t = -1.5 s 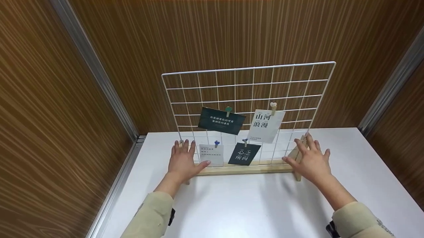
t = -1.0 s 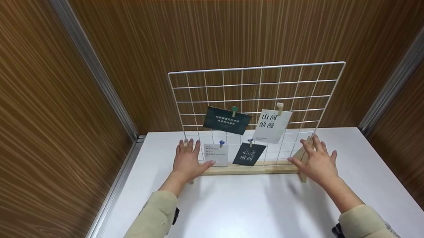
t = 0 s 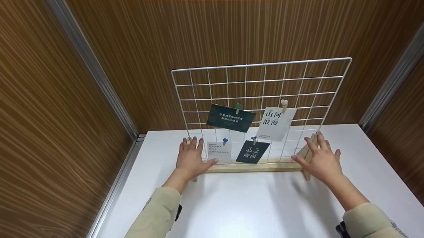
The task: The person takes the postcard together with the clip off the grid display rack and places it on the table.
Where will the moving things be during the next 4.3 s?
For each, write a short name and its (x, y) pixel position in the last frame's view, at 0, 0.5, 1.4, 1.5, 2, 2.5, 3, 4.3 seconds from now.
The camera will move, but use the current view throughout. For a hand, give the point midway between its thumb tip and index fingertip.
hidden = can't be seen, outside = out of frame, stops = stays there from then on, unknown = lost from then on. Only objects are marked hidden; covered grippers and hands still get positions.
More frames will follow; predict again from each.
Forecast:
left hand: (213, 148) (213, 147) (213, 131) (214, 129) (216, 120) stops
right hand: (302, 146) (302, 146) (303, 145) (303, 145) (303, 146) (303, 146) (303, 145) (277, 117)

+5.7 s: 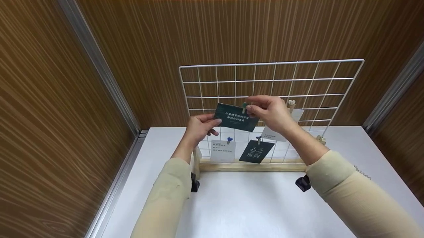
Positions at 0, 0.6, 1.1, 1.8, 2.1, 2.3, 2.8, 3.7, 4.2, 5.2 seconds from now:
wide dark green postcard with small text: (237, 117) (236, 117) (236, 117) (236, 117) (235, 117) (235, 117) (236, 117) (234, 116) (225, 120) (196, 146)
wooden clip with green heart: (244, 108) (245, 108) (245, 109) (244, 109) (244, 109) (244, 108) (246, 107) (284, 116) (295, 129) (313, 153)
left hand: (224, 117) (224, 117) (224, 117) (224, 117) (224, 117) (224, 117) (223, 117) (220, 115) (211, 121) (185, 150)
right hand: (250, 103) (247, 103) (247, 103) (248, 103) (248, 103) (248, 102) (252, 102) (290, 115) (303, 126) (317, 151)

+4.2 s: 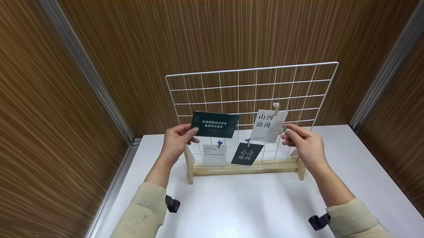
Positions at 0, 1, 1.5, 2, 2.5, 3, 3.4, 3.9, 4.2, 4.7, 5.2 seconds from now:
wide dark green postcard with small text: (214, 124) (187, 152) (178, 163) (171, 172) (170, 178) (171, 183) (170, 185) (171, 187) (171, 189) stops
wooden clip with green heart: (282, 130) (299, 153) (304, 164) (313, 174) (316, 179) (317, 184) (316, 186) stops
left hand: (201, 126) (176, 155) (168, 168) (162, 177) (162, 183) (162, 187) (160, 190) (161, 192) stops
right hand: (289, 127) (304, 150) (310, 162) (319, 172) (323, 179) (321, 184) (321, 187) stops

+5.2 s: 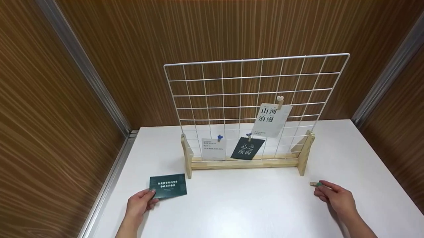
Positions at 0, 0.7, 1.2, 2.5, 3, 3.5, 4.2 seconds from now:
left hand: (157, 189) (154, 188) (151, 190) (162, 166) (185, 152) (211, 138) (255, 114)
right hand: (323, 183) (325, 182) (325, 182) (325, 180) (332, 159) (336, 133) (309, 103)

